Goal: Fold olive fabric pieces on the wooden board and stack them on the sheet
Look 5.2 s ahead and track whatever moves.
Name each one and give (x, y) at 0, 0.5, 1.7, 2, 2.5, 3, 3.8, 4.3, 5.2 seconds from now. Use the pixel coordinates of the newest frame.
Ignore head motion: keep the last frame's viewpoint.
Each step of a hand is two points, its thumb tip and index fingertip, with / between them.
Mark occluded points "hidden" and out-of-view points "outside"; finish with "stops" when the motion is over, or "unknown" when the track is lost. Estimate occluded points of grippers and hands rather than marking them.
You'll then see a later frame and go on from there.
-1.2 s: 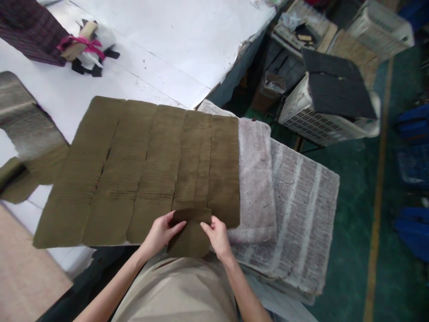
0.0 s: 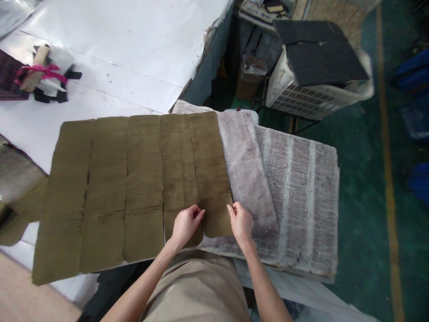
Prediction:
olive fabric piece: (181, 224) (181, 224) (181, 224) (181, 224) (181, 230) (182, 230) (178, 234) (175, 238) (211, 224)
left hand: (203, 210)/(199, 219) (204, 211)/(199, 218) (199, 220)/(198, 221) (178, 231)/(180, 232) (177, 229)/(177, 231) (177, 230)/(178, 230) (175, 231)/(174, 225) (168, 235)/(167, 234) (200, 220)/(191, 228)
right hand: (229, 205)/(231, 212) (230, 205)/(232, 211) (230, 204)/(236, 202) (199, 215)/(198, 212) (190, 216)/(190, 214) (189, 216)/(190, 215) (187, 225)/(186, 226) (183, 235)/(187, 222) (224, 213)/(225, 220)

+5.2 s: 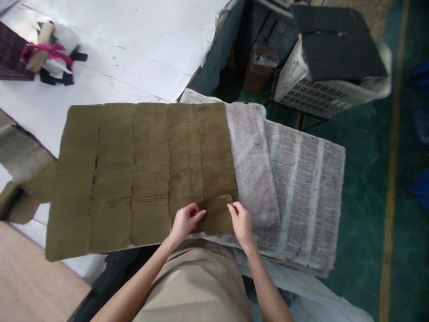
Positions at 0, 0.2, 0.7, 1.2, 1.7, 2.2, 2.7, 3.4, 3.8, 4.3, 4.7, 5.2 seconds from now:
olive fabric piece: (185, 216) (185, 216) (185, 216) (185, 216) (185, 216) (185, 216) (185, 216) (185, 216) (186, 220) (182, 224) (186, 218) (186, 219)
left hand: (205, 211)/(196, 218) (206, 207)/(200, 216) (211, 204)/(206, 212) (212, 204)/(206, 212) (212, 204)/(206, 211) (211, 203)/(205, 210) (196, 218)/(196, 219) (179, 220)/(180, 218) (179, 220)/(179, 218) (173, 215)/(175, 211) (176, 214)/(171, 219) (174, 216)/(168, 225)
right hand: (230, 205)/(230, 212) (233, 203)/(233, 210) (237, 203)/(237, 209) (236, 202)/(238, 208) (236, 202)/(238, 208) (236, 202)/(238, 208) (235, 202)/(239, 199) (199, 202)/(199, 199) (197, 209)/(195, 210) (197, 215)/(192, 214) (199, 207)/(200, 197) (200, 208)/(201, 198)

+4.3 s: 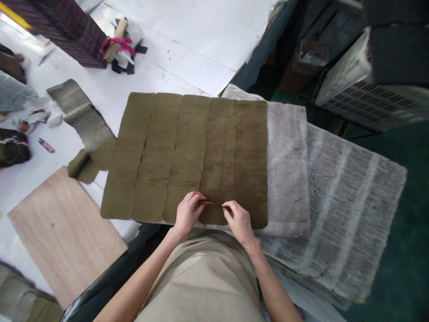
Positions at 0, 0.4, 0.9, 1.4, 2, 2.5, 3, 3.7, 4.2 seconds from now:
left hand: (205, 203)/(206, 201) (206, 204)/(201, 207) (203, 205)/(197, 212) stops
right hand: (227, 209)/(222, 207) (228, 202)/(229, 192) (229, 202)/(231, 193) (227, 202)/(231, 192) (228, 201)/(232, 191) (229, 200)/(232, 191) (233, 201)/(236, 192) (230, 195)/(232, 195) (228, 194)/(232, 198)

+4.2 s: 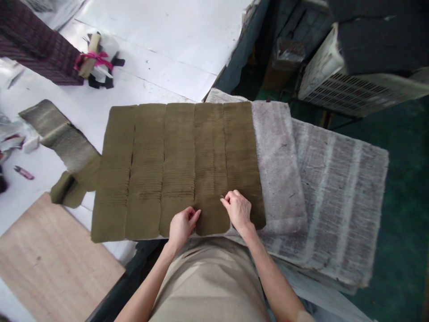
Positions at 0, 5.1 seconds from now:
left hand: (199, 211)/(194, 221) outside
right hand: (223, 199)/(227, 202) outside

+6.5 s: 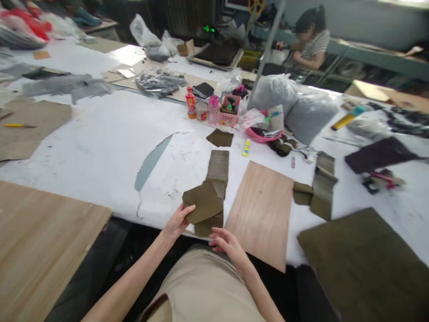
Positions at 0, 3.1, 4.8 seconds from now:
rounded olive fabric piece: (202, 202) (278, 293) hidden
left hand: (193, 206)/(194, 198) (248, 244)/(252, 231) (241, 225)/(240, 217)
right hand: (216, 235)/(213, 230) (289, 297)/(282, 283) unknown

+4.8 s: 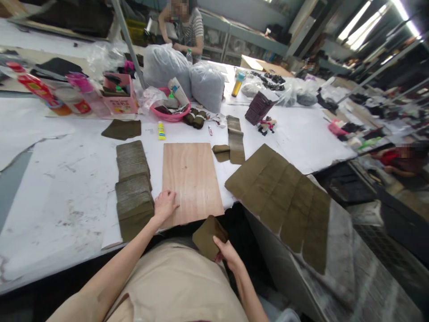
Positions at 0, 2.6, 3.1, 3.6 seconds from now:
rounded olive fabric piece: hidden hidden (254, 191) (202, 231)
left hand: (177, 203)/(175, 196) (185, 201)/(187, 201) stops

